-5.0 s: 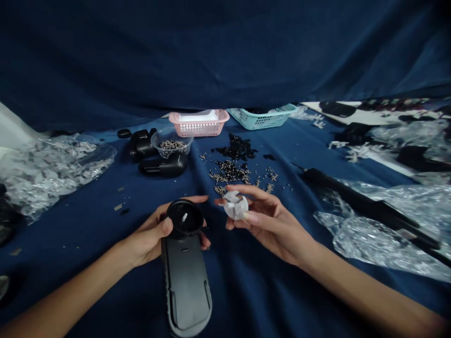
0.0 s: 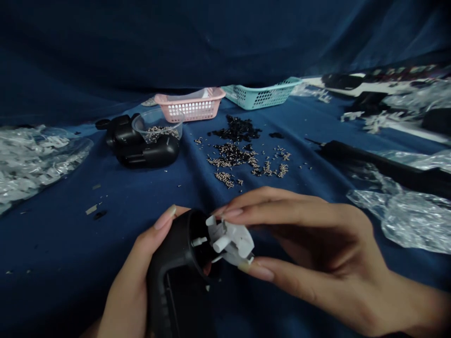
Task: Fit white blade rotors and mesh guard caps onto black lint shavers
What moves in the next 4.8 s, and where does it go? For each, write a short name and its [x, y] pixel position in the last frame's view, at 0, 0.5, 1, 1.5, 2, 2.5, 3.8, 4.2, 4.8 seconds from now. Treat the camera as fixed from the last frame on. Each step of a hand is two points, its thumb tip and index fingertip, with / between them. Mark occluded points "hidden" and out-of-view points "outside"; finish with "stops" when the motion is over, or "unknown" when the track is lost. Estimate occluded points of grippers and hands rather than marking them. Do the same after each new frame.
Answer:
black lint shaver body: hidden hidden [184, 291] [184, 293] [183, 304] [182, 299] hidden hidden [158, 235]
white blade rotor: [231, 241] [242, 215] [225, 244] [220, 250] [212, 239] [227, 230] [248, 155] [249, 150] [258, 149]
right hand: [244, 266]/[225, 221] [253, 239]/[245, 194] [239, 265]/[214, 223] [231, 271]/[201, 228] [213, 265]/[197, 219] [236, 251]/[218, 212] [262, 150]/[237, 133] [268, 137]/[244, 127] [270, 139]/[244, 134]

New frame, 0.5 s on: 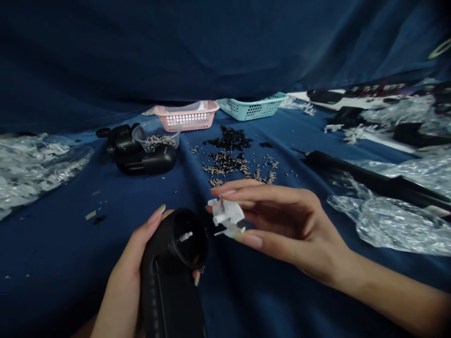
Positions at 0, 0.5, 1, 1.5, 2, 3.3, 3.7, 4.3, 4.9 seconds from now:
black lint shaver body: hidden [179, 286] [179, 290] [178, 300] [177, 297] hidden hidden [156, 238] [161, 259]
white blade rotor: [227, 217] [214, 241] [209, 247] [203, 239] [216, 231] [238, 165] [238, 160] [245, 160] [244, 165]
right hand: [237, 238]/[227, 199] [226, 261]/[204, 222] [219, 266]/[193, 227] [203, 260]/[191, 221] [223, 249]/[209, 215] [249, 161]/[228, 145] [254, 150]/[234, 140] [255, 152]/[233, 147] [257, 168]/[234, 147]

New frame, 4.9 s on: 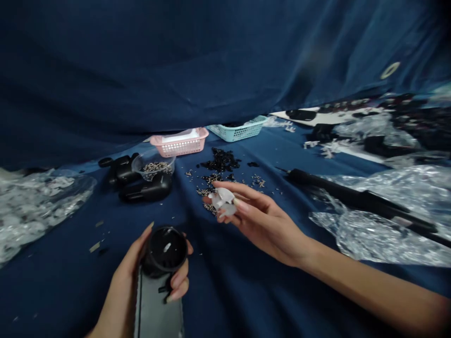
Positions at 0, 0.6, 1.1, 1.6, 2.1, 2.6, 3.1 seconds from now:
black lint shaver body: [161, 291] [167, 308] [169, 319] [175, 317] [180, 306] [183, 302] [177, 311]
white blade rotor: [224, 202] [204, 259] [200, 274] [204, 271] [208, 271] [208, 262] [208, 276]
left hand: [160, 228]/[183, 237] [168, 244]/[190, 250] [172, 246]/[197, 254] [176, 245]/[197, 252] [180, 247]/[190, 247] [181, 246]/[194, 244] [184, 244]/[204, 255]
right hand: [233, 205]/[216, 186] [211, 281]/[191, 244] [214, 286]/[190, 257] [214, 285]/[193, 254] [222, 286]/[198, 254] [218, 283]/[198, 247] [219, 299]/[201, 259]

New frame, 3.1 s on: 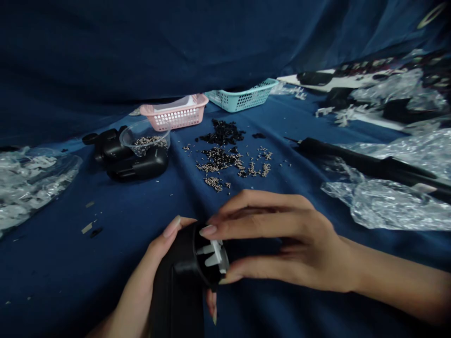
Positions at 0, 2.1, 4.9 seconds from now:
black lint shaver body: [180, 289] [157, 297] [178, 284]
white blade rotor: [216, 254] [221, 227] [218, 238]
left hand: [184, 220]/[207, 230] [160, 220]/[198, 248] [175, 216]/[198, 215]
right hand: [229, 278]/[206, 237] [233, 251]/[214, 205] [233, 258]/[209, 231]

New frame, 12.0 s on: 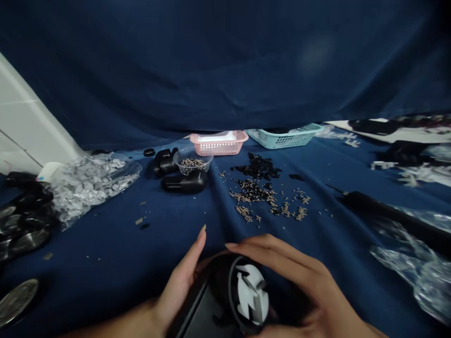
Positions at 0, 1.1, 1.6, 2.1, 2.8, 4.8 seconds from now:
black lint shaver body: [211, 308] [250, 330] outside outside outside [209, 304]
white blade rotor: [252, 294] [252, 280] [243, 276] [244, 274] [244, 274] [224, 257]
round mesh guard cap with black rim: hidden hidden hidden [162, 199] [286, 212] [257, 265]
left hand: [210, 228]/[268, 276] [94, 194]/[62, 201] unknown
right hand: outside/[230, 247] [258, 305]/[236, 248] [257, 330]/[227, 249] [263, 304]/[242, 219] [279, 238]/[278, 190] [253, 309]/[243, 234]

